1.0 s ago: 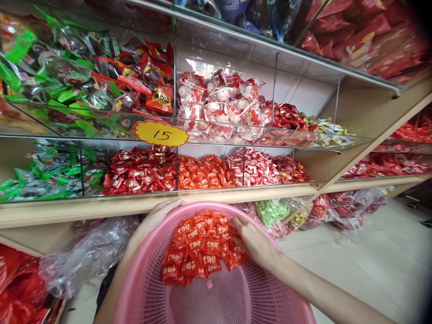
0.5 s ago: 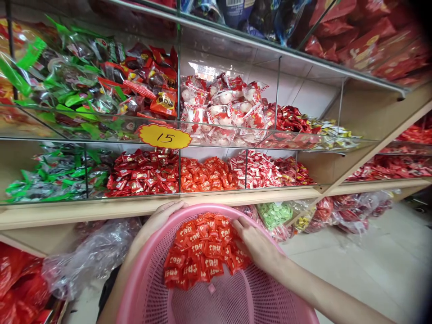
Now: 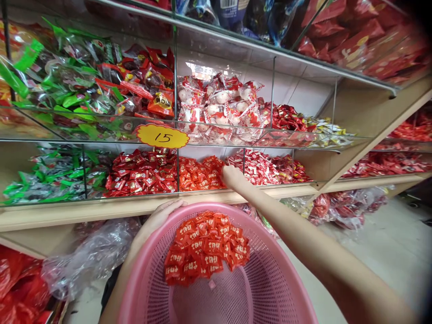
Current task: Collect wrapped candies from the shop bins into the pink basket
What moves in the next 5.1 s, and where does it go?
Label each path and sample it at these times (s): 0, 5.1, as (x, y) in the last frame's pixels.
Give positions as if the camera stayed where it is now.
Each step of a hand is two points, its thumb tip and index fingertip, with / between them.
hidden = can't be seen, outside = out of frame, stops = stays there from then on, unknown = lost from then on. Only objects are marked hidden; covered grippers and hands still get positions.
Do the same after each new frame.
orange-red wrapped candy: (222, 173) (240, 240)
right hand: (225, 175)/(223, 175) (241, 243)/(237, 239)

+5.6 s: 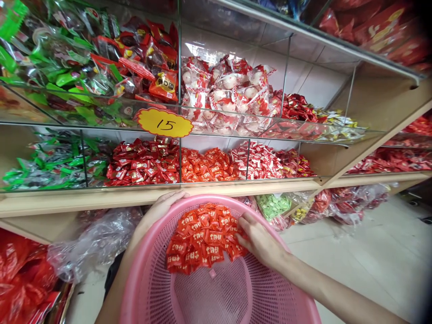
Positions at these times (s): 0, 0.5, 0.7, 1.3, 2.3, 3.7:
orange-red wrapped candy: hidden hidden hidden (214, 172) (242, 218) (238, 222)
right hand: (242, 235)/(242, 236) (237, 231)/(238, 231) (234, 202)/(237, 204) (215, 177)/(214, 179) (245, 225)/(243, 215) (236, 183)/(234, 184)

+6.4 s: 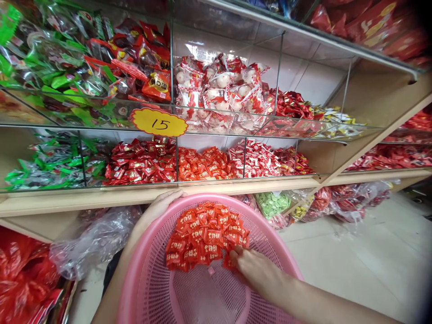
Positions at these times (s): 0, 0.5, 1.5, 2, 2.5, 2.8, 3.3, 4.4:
orange-red wrapped candy: hidden hidden hidden hidden hidden (210, 172) (209, 173) (237, 229)

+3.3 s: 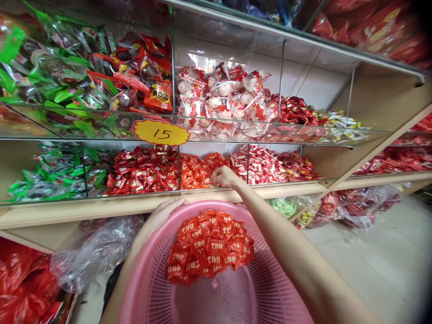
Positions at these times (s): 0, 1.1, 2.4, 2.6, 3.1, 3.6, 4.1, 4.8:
orange-red wrapped candy: (212, 179) (243, 240) (227, 248) (226, 249) (220, 248) (215, 242) (215, 243) (211, 242)
right hand: (212, 181)/(212, 183) (240, 240)/(247, 241) (227, 253)/(221, 253) (228, 254)/(221, 255) (220, 251)/(220, 248) (217, 245)/(219, 246) (215, 249)/(222, 247) (210, 189)/(206, 186)

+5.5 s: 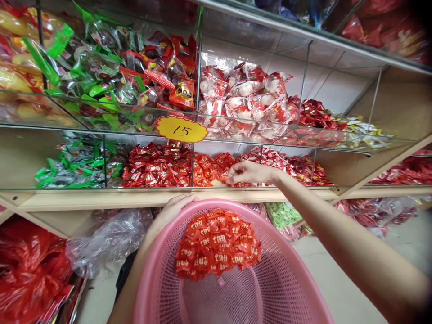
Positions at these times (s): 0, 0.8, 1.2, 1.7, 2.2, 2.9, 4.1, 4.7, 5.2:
orange-red wrapped candy: (227, 178) (208, 212) stops
right hand: (228, 183)/(229, 184) (212, 212)/(211, 212) (213, 203)/(215, 202) (225, 174)/(221, 170) (226, 178)/(223, 173) (228, 171)/(232, 170) (244, 188)/(243, 191) (229, 182)/(226, 178) (229, 179)/(227, 176)

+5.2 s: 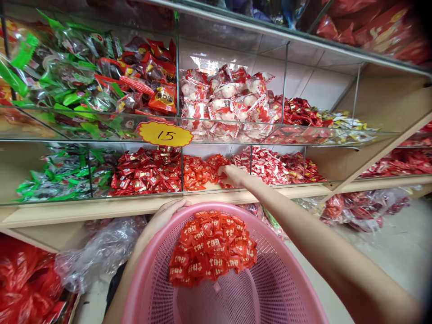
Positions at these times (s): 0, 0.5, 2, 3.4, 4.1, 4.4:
orange-red wrapped candy: (221, 176) (230, 212) (229, 223) (230, 226) (228, 230) (230, 232)
right hand: (222, 181)/(219, 178) (233, 213)/(226, 208) (241, 228)/(232, 231) (232, 231)/(223, 217) (231, 241)/(226, 228) (237, 254)/(235, 247)

